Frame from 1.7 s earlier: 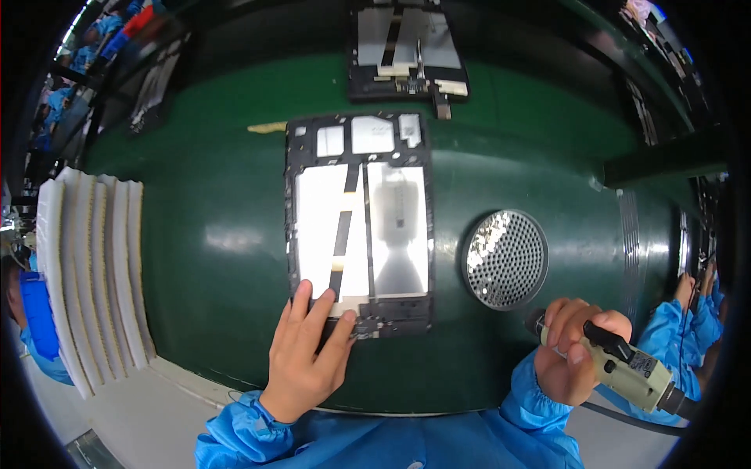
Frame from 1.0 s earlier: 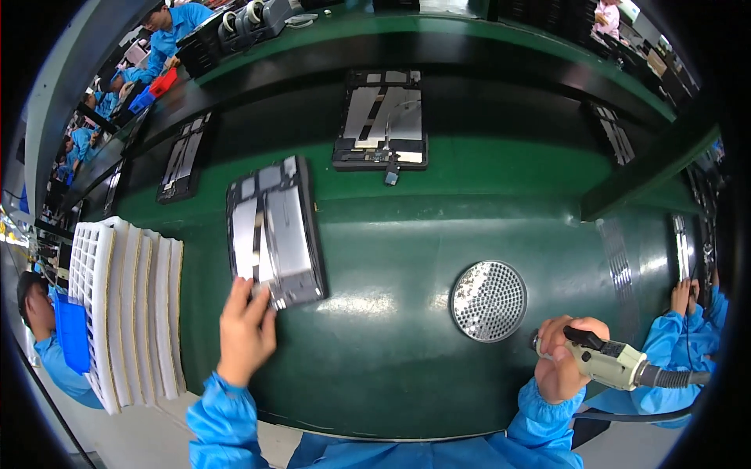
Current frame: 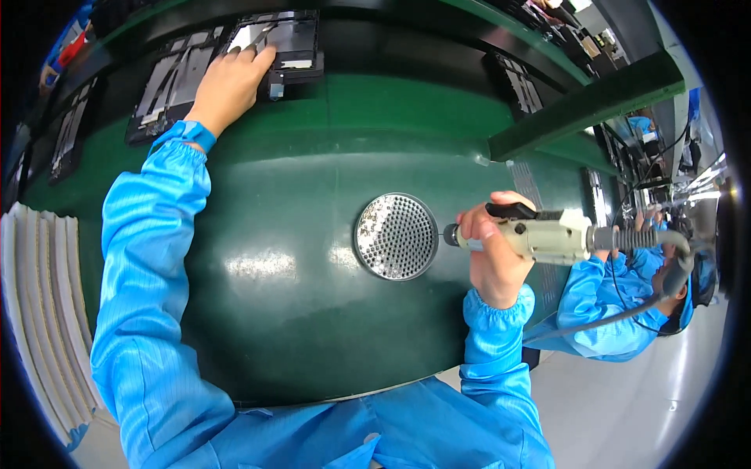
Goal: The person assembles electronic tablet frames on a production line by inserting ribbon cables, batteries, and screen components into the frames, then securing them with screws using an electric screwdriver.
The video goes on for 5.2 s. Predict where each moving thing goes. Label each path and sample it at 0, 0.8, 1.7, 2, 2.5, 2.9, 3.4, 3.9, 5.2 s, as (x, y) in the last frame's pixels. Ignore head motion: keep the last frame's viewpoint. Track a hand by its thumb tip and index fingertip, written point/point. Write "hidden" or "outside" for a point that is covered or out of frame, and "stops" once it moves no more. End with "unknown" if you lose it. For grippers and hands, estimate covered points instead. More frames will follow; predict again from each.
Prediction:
beige electric screwdriver: (537, 237) (490, 250) (509, 278) (499, 288) (403, 325) (397, 312) (403, 321) (431, 302) (484, 246)
black tablet frame with ribbon cables: (277, 45) (278, 226) (279, 225) (281, 224) (289, 226) (298, 225) (301, 225) (296, 219) (302, 228)
left hand: (242, 85)/(270, 46) (301, 338)/(307, 319) (321, 327)/(330, 310) (323, 315)/(326, 295) (333, 313)/(326, 300) (340, 310)/(329, 302) (341, 310)/(330, 298) (330, 309)/(339, 294) (343, 329)/(342, 318)
right hand: (483, 228)/(501, 192) (428, 252)/(449, 214) (474, 280)/(499, 228) (461, 299)/(487, 249) (371, 337)/(392, 299) (371, 328)/(390, 289) (366, 331)/(383, 292) (397, 316)/(410, 272) (437, 249)/(455, 216)

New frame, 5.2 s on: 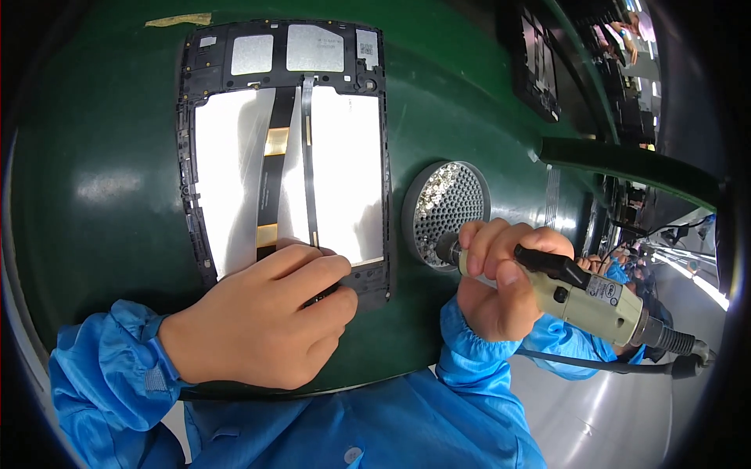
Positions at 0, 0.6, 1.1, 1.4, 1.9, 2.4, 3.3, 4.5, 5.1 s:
beige electric screwdriver: (569, 295) (566, 306) (590, 345) (528, 439) (493, 445) (478, 449) (598, 242) (563, 220) (596, 235)
black tablet frame with ribbon cables: (286, 162) (244, 165) (256, 168) (264, 171) (262, 169) (257, 168) (282, 142) outside outside
black tablet frame with ribbon cables: (537, 64) (537, 64) (537, 64) (537, 64) (537, 64) (537, 64) (537, 64) outside (320, 192)
left hand: (329, 329)/(331, 316) (302, 329)/(300, 314) (305, 326)/(305, 315) (306, 321)/(313, 313) (305, 325)/(308, 321) (306, 324)/(307, 320) (258, 282)/(273, 251) (420, 1)/outside (231, 306)/(240, 268)
right hand: (504, 270)/(540, 234) (493, 276)/(539, 231) (550, 327)/(605, 283) (440, 424)/(500, 397) (402, 419)/(458, 393) (375, 405)/(428, 390) (573, 230)/(589, 193) (543, 214)/(565, 188) (585, 226)/(592, 189)

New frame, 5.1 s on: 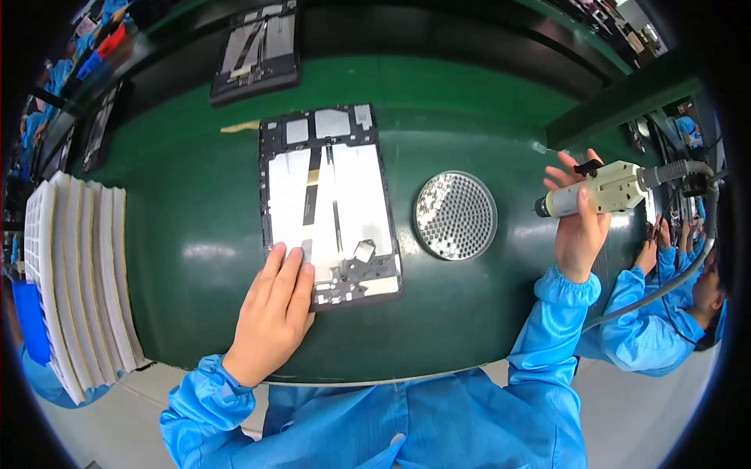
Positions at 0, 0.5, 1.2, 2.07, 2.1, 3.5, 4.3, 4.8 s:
beige electric screwdriver: (604, 190) (611, 209) (525, 237) (528, 280) (520, 288) (526, 257) (525, 240) (521, 282)
black tablet frame with ribbon cables: (329, 204) (330, 206) (336, 213) (340, 201) (339, 201) (344, 199) (352, 201) (356, 199)
left hand: (304, 307)/(305, 271) (376, 304)/(375, 282) (382, 306)/(378, 295) (381, 295)/(387, 278) (381, 296)/(386, 279) (387, 294)/(391, 275) (396, 289)/(402, 273) (373, 299)/(381, 285)
right hand: (581, 185)/(587, 151) (573, 203)/(583, 166) (479, 257)/(492, 198) (489, 293)/(525, 231) (480, 305)/(515, 242) (494, 271)/(511, 216) (486, 251)/(498, 204) (489, 293)/(521, 245)

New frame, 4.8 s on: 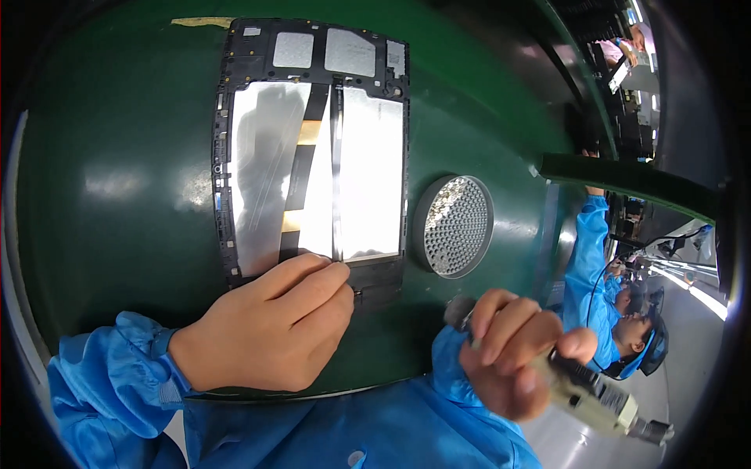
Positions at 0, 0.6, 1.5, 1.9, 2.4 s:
beige electric screwdriver: (573, 383) (540, 374) (592, 338) (587, 311) (576, 300)
black tablet frame with ribbon cables: (315, 164) (333, 160) (315, 162) (308, 165) (303, 164)
left hand: (327, 321)/(341, 304) (341, 323)/(348, 305) (342, 311)/(357, 292) (330, 309)/(339, 297) (315, 312)/(335, 299)
right hand: (527, 379)/(580, 342) (438, 363)/(497, 325) (548, 327)/(582, 279) (554, 295)/(580, 263) (548, 281)/(571, 254)

